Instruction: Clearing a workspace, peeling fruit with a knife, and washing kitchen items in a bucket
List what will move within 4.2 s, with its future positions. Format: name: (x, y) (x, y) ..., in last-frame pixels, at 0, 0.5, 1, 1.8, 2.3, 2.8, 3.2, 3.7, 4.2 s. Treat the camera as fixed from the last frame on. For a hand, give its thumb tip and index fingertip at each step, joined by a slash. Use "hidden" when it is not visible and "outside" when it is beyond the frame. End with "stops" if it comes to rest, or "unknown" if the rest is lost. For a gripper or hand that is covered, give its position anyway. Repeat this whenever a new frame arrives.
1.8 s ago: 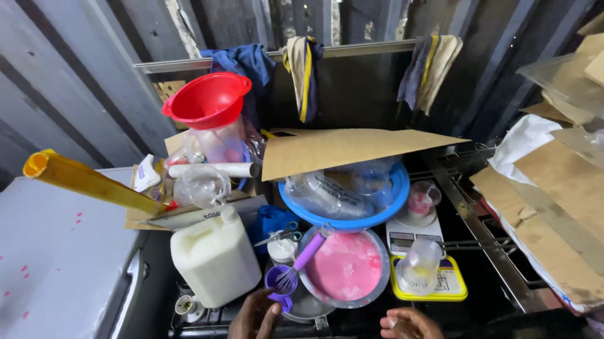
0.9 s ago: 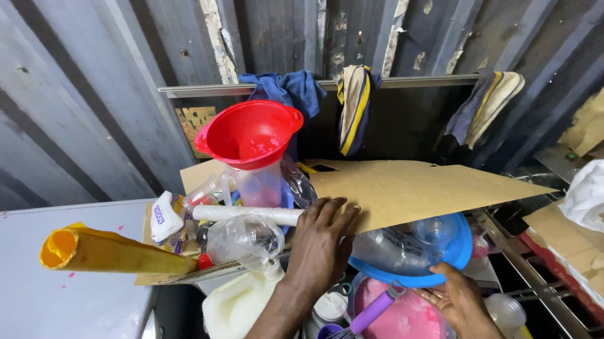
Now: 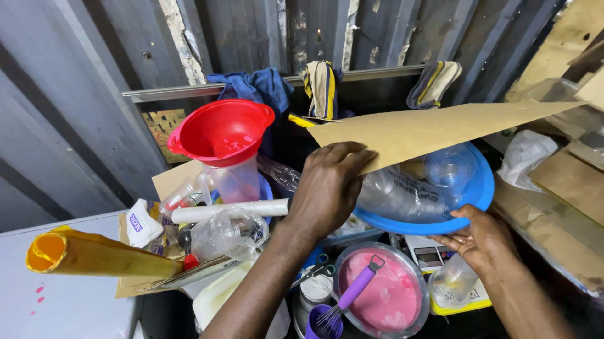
blue plastic basin: (420, 190) (484, 214) (512, 310) outside hidden outside outside outside outside
tan cardboard sheet: (425, 130) (515, 137) (566, 223) hidden hidden outside outside outside hidden
printed bag of plastic cups: (401, 195) (458, 220) (472, 310) outside hidden outside outside outside outside
left hand: (359, 181)/(375, 153) (418, 214)/(451, 175) outside/(467, 306) unknown
right hand: (454, 216)/(455, 211) (509, 231)/(501, 223) (528, 287)/(516, 271) (259, 304)/(279, 314) outside outside outside (7, 294)/(20, 299) (17, 286)/(54, 281)

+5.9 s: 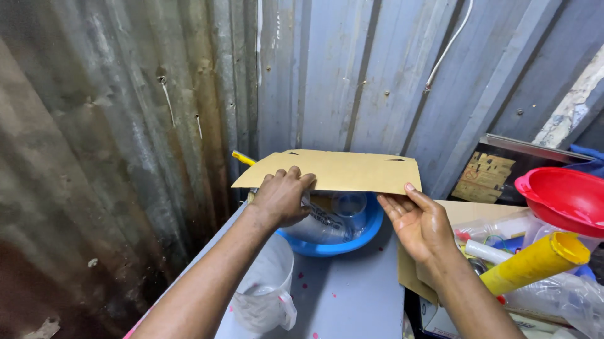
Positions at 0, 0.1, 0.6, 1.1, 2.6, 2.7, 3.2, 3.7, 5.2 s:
tan cardboard sheet: (332, 171) (332, 167) (344, 143) (286, 63) (180, 144) (182, 143) (178, 144) (182, 134) (328, 178)
printed bag of plastic cups: (319, 224) (319, 224) (319, 224) (319, 224) (319, 224) (319, 224) (321, 199) (333, 183) (338, 226)
clear sleeve of stacked cups: hidden hidden (333, 179) (333, 179) (322, 175) (320, 174) (297, 175) (297, 175) hidden
left hand: (307, 209)/(312, 180) (310, 197)/(312, 178) (295, 147)/(294, 149) (225, 84)/(219, 85) (122, 136)/(115, 133) (121, 136)/(116, 133) (122, 140)/(117, 139) (127, 135)/(122, 134) (336, 209)/(344, 174)

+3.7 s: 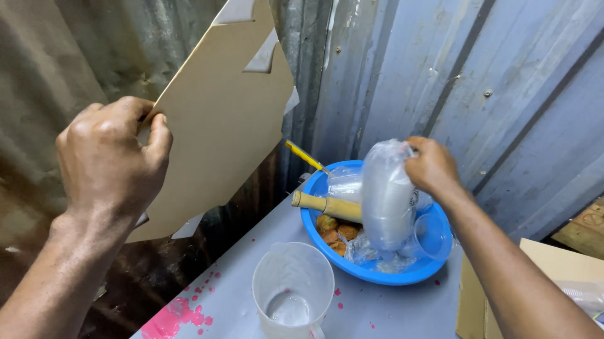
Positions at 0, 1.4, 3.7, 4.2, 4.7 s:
tan cardboard sheet: (219, 122) (391, 196) hidden hidden hidden
printed bag of plastic cups: (389, 198) (363, 261) stops
left hand: (158, 118)/(155, 116) (387, 234)/(406, 192) unknown
right hand: (407, 160)/(399, 147) outside outside outside unknown

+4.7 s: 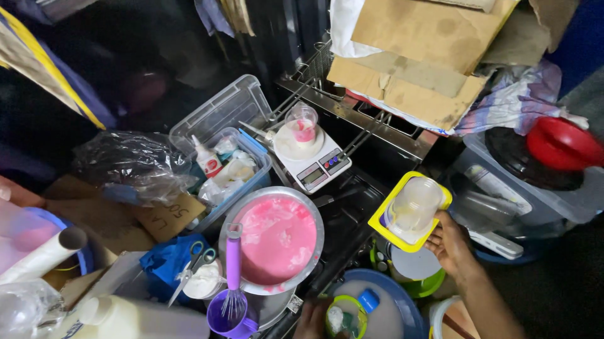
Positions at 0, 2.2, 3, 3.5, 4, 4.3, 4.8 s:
yellow-lidded tub with clear cup: (412, 210) (354, 197) hidden hidden hidden hidden hidden
right hand: (431, 213)/(427, 216) (365, 194)/(366, 205) unknown

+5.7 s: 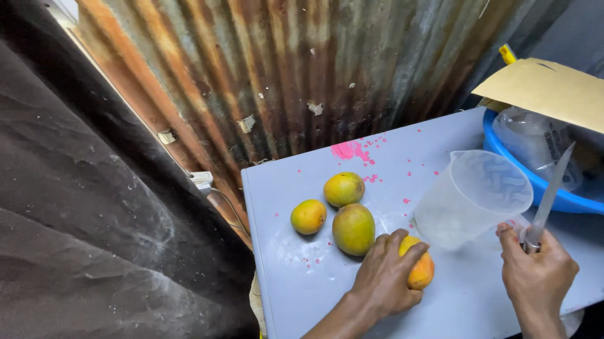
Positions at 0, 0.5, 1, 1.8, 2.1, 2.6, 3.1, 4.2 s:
clear plastic measuring jug: (472, 200) (474, 185) (457, 177) (352, 233) (353, 231) (353, 231) (352, 229) (350, 251)
kitchen knife: (543, 217) (529, 219) (518, 195) (413, 243) (455, 242) (319, 282) (448, 226) (428, 219)
orange-red mango: (413, 263) (410, 251) stops
large green-yellow mango: (354, 229) (358, 229) (354, 243) (259, 266) (250, 269) (238, 282) (269, 279) (311, 311)
left hand: (415, 293)/(426, 245) (383, 246)/(382, 216) (358, 271)/(364, 227) (226, 265)/(251, 245) (205, 257)/(255, 241) (189, 269)/(234, 250) (275, 262)/(268, 254) (281, 235)/(289, 223)
right hand: (505, 225)/(512, 228) (489, 226)/(503, 224) (481, 214)/(478, 205) (398, 271)/(402, 253) (446, 285)/(430, 257) (331, 325)/(320, 304) (408, 256)/(418, 245) (401, 264)/(399, 255)

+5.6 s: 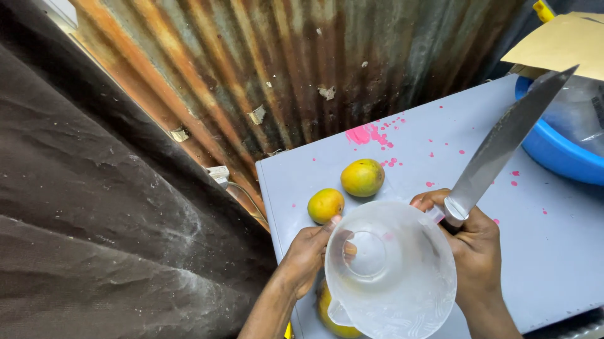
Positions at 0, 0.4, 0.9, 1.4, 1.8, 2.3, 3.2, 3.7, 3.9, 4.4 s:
clear plastic measuring jug: (389, 268) (392, 265) (384, 262) (392, 194) (378, 204) stops
kitchen knife: (491, 160) (501, 162) (486, 164) (476, 145) (447, 164) (506, 237) (520, 323) (494, 334) (519, 329) (535, 286)
large green-yellow mango: (338, 311) (338, 311) (338, 311) (338, 311) (341, 301) (387, 298) (442, 316) (417, 330) (459, 327) (536, 298)
left hand: (336, 216)/(353, 238) (339, 212)/(351, 232) (336, 208)/(349, 233) (338, 266)/(333, 252) (350, 333)/(334, 258) (388, 311)/(371, 265) (418, 289)/(427, 256) (385, 294)/(401, 268) (421, 291)/(427, 256) (476, 252)/(480, 231)
right hand: (417, 219)/(420, 212) (419, 219)/(427, 213) (418, 220)/(420, 211) (445, 190)/(441, 184) (429, 208)/(420, 190) (486, 267)/(478, 261) outside outside outside outside

